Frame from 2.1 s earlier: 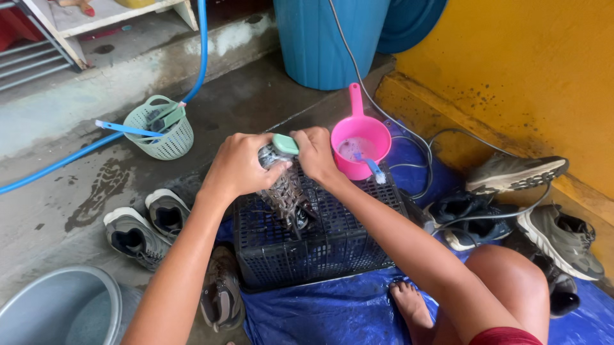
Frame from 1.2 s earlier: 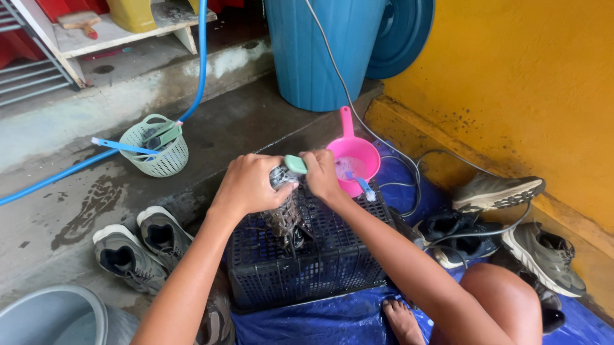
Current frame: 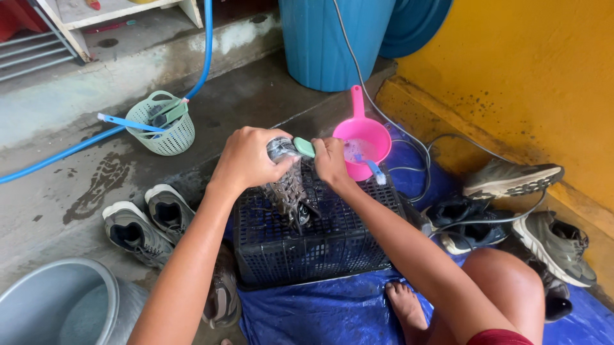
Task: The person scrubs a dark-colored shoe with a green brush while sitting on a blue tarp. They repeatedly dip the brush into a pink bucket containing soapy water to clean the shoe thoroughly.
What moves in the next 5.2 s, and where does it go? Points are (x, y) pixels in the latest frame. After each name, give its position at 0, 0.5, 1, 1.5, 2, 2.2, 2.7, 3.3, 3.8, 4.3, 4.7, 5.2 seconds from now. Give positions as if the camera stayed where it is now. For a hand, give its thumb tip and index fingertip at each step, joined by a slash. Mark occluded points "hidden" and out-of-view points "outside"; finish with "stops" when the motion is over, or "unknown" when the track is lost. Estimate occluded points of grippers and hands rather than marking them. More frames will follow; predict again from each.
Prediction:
dark brown lace-up shoe: (287, 184) (287, 183) (285, 187) (288, 181) (287, 186) (286, 183) (290, 188) (287, 183) (275, 177) (281, 180) (294, 166) (292, 162)
mint green scrub brush: (305, 148) (291, 140) (283, 142) (300, 137) (285, 145) (299, 138) (292, 146) (300, 145) (335, 128) (345, 147) (331, 111) (286, 122)
left hand: (289, 161)/(290, 143) (285, 160)/(277, 135) (285, 156)/(280, 138) (291, 156)/(283, 133) (292, 161)/(284, 138) (291, 158)/(284, 133) (301, 162)/(295, 141) (295, 160)/(288, 135) (282, 150)/(263, 124) (284, 167)/(292, 138) (302, 157)/(282, 125) (294, 150)/(270, 116)
right hand: (315, 141)/(316, 161) (301, 131)/(302, 154) (296, 125)/(302, 153) (307, 129)/(318, 151) (292, 132)/(301, 154) (310, 132)/(316, 154) (300, 133)/(308, 154) (309, 140)/(312, 166) (339, 125)/(358, 127) (349, 160)/(356, 148) (344, 108)/(337, 102) (294, 120)/(296, 129)

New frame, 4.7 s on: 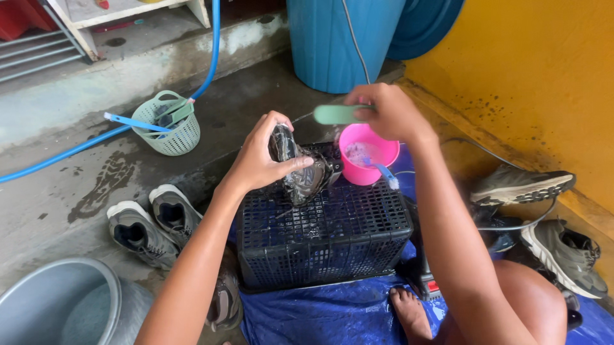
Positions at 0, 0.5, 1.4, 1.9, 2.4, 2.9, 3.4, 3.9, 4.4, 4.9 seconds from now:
dark brown lace-up shoe: (302, 170) (300, 165) (309, 169) (287, 161) (300, 166) (303, 167) (301, 161) (291, 162) (284, 167) (285, 167)
mint green scrub brush: (341, 114) (295, 125) (305, 105) (288, 134) (301, 113) (301, 106) (304, 116) (288, 124) (277, 131) (278, 133)
left hand: (310, 161)/(291, 128) (302, 153)/(279, 119) (321, 167)/(302, 112) (284, 149)/(283, 106) (304, 163)/(284, 91) (310, 167)/(302, 104) (311, 154)/(295, 87) (302, 166)/(276, 127) (293, 169)/(269, 138) (292, 166)/(274, 139)
right hand: (354, 111)/(346, 105) (303, 123)/(305, 132) (310, 116)/(312, 101) (293, 157)/(298, 128) (305, 131)/(309, 109) (307, 125)/(310, 102) (309, 138)/(314, 112) (304, 135)/(290, 112) (290, 146)/(281, 119) (293, 149)/(284, 120)

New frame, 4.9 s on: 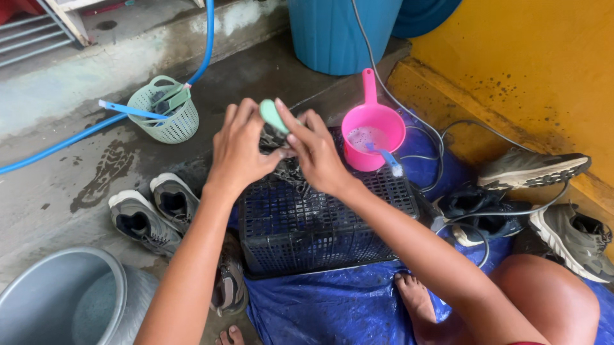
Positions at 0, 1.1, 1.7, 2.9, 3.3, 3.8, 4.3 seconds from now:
dark brown lace-up shoe: (283, 153) (277, 151) (283, 153) (284, 144) (298, 146) (301, 148) (295, 151)
mint green scrub brush: (274, 117) (288, 146) (296, 139) (277, 118) (296, 92) (303, 95) (294, 108)
left hand: (290, 152)/(271, 124) (279, 149)/(262, 116) (291, 161)/(274, 119) (283, 145)/(272, 78) (310, 153)/(293, 82) (304, 155)/(300, 87) (302, 161)/(288, 90)
right hand: (291, 134)/(280, 103) (301, 162)/(293, 135) (307, 156)/(302, 127) (288, 142)/(287, 108) (306, 113)/(304, 81) (305, 116)/(307, 85) (302, 129)/(302, 96)

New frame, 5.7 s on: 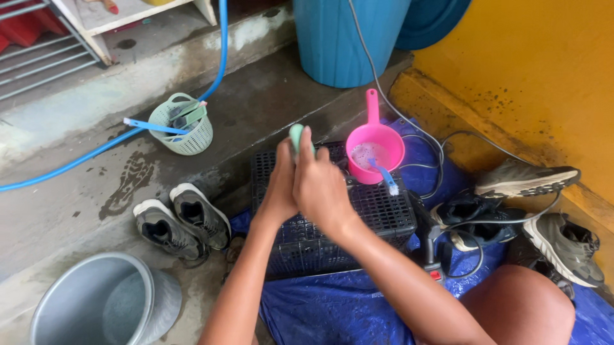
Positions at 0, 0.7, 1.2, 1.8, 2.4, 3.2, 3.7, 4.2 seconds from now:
dark brown lace-up shoe: (296, 166) (289, 167) (297, 167) (305, 174) (292, 165) (299, 166) (299, 172) (302, 165)
mint green scrub brush: (297, 138) (292, 142) (298, 140) (309, 148) (296, 136) (305, 153) (300, 148) (303, 134)
left hand: (314, 182)/(297, 137) (303, 173)/(293, 136) (309, 176)/(299, 132) (313, 170)/(310, 130) (302, 168)/(292, 130) (306, 172)/(293, 132) (311, 173)/(300, 134) (313, 168)/(304, 128)
right hand: (301, 162)/(307, 132) (298, 167)/(302, 135) (304, 166)/(308, 132) (309, 172)/(313, 140) (299, 157)/(301, 126) (309, 175)/(311, 146) (303, 172)/(305, 141) (306, 156)/(310, 126)

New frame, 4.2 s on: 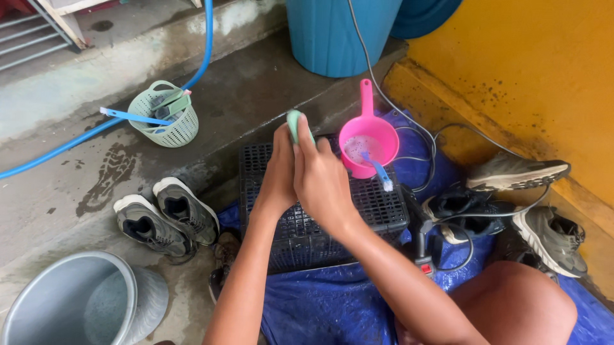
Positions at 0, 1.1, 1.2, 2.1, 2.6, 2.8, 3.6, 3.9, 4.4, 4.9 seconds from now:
dark brown lace-up shoe: (294, 158) (296, 162) (299, 163) (297, 197) (301, 179) (295, 179) (289, 164) stops
mint green scrub brush: (295, 126) (350, 141) (350, 140) (350, 137) (310, 167) (318, 171) (312, 177) (319, 187) (317, 181) (312, 175)
left hand: (306, 162)/(296, 119) (305, 172)/(262, 114) (305, 174)/(254, 103) (297, 181)/(276, 156) (300, 183)/(293, 152) (299, 182)/(283, 151) (297, 171)/(264, 149) (301, 166)/(268, 143) (300, 169)/(270, 144) (299, 171)/(270, 144)
right hand: (298, 149)/(302, 117) (352, 148)/(353, 144) (343, 155)/(349, 150) (359, 142)/(356, 121) (323, 172)/(312, 161) (328, 177)/(322, 164) (321, 199)/(320, 156) (333, 215)/(329, 176) (328, 205)/(328, 171) (326, 197)/(323, 170)

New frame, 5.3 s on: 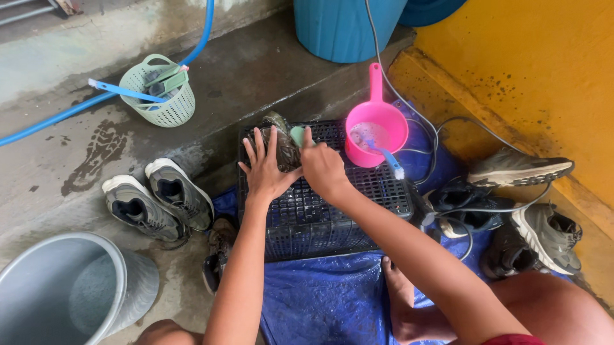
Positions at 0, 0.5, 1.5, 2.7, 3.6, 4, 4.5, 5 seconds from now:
mint green scrub brush: (299, 137) (317, 159) (312, 150) (294, 104) (301, 107) (311, 128) (303, 124) (307, 145)
left hand: (310, 168)/(273, 127) (327, 186)/(277, 129) (317, 188)/(295, 130) (332, 195)/(296, 135) (333, 195)/(299, 135) (333, 198)/(299, 133) (329, 199)/(299, 135) (319, 197)/(298, 135)
right hand: (304, 152)/(310, 129) (324, 179)/(327, 152) (321, 175)/(321, 145) (294, 114)/(298, 94) (303, 121)/(305, 99) (312, 144)/(316, 120) (301, 140)/(305, 117) (309, 159)/(311, 137)

